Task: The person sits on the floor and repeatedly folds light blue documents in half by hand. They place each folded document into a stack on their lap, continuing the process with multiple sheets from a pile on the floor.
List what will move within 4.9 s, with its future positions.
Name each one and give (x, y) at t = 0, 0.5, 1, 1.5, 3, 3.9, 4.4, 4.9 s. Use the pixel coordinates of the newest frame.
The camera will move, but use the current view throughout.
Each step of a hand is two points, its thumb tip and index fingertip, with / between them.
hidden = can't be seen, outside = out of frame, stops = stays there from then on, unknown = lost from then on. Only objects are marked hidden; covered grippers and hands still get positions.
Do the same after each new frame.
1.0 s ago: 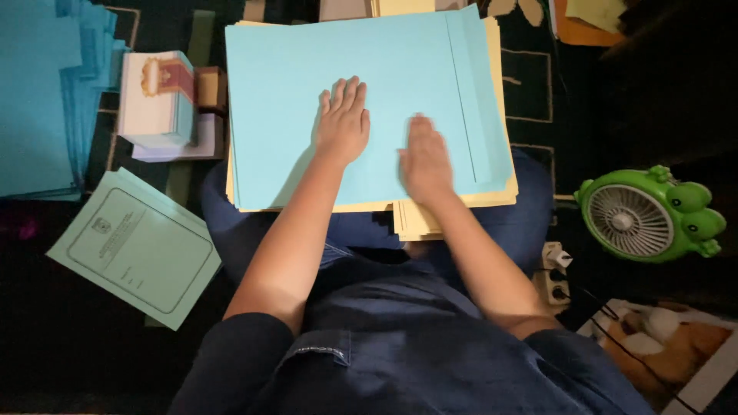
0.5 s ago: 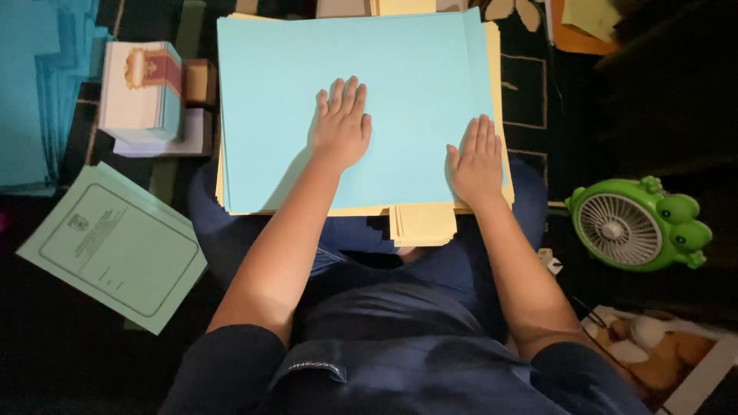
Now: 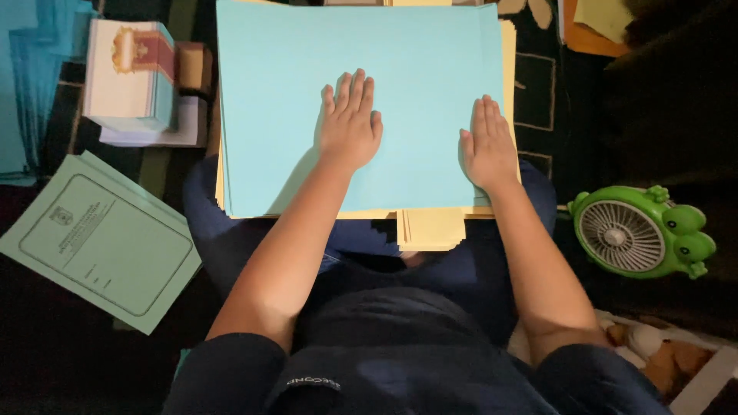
light blue paper folder: (361, 107) (356, 114) (365, 103) (357, 111) (377, 106) (377, 106) (377, 106) hidden
light blue printed paper folder: (99, 243) (99, 243) (99, 243) (99, 243) (96, 257) (98, 242) (17, 190) (389, 107)
left hand: (378, 114)/(368, 80) (369, 113)/(360, 81) (390, 176)/(380, 143) (375, 41)/(359, 11) (97, 290)/(82, 302) (94, 297)/(87, 295) (11, 331)/outside (371, 156)/(366, 136)
right hand: (465, 132)/(480, 103) (447, 36)/(462, 10) (458, 143)/(474, 116) (466, 84)/(484, 57) (213, 239)/(194, 206) (162, 259)/(172, 222) (211, 245)/(216, 248) (508, 177)/(511, 162)

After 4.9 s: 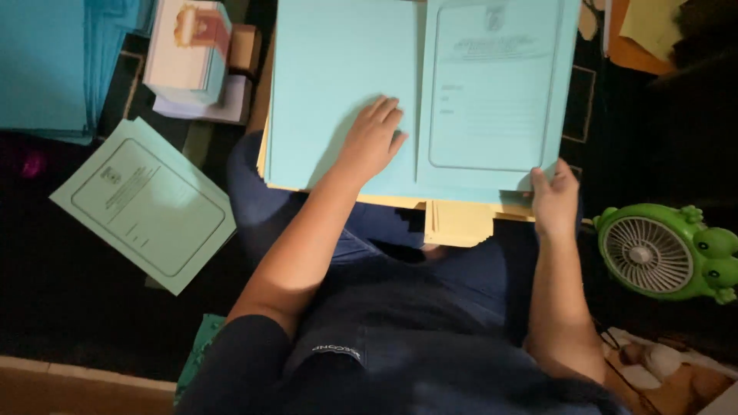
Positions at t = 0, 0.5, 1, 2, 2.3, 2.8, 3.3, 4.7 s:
light blue printed paper folder: (424, 92) (412, 106) (409, 107) (410, 107) (409, 103) (418, 107) (417, 101) (397, 101)
left hand: (404, 135)/(400, 115) (419, 152)/(410, 111) (420, 160)/(407, 111) (414, 161)/(408, 111) (404, 140)/(405, 113) (289, 72)/(308, 71) (417, 85)/(419, 60) (414, 85)/(411, 56)
right hand: (535, 171)/(539, 156) (523, 172)/(540, 158) (521, 172)/(538, 159) (508, 171)/(532, 154) (527, 131)/(502, 114) (392, 159)/(402, 123) (400, 158)/(410, 126) (504, 112)/(523, 85)

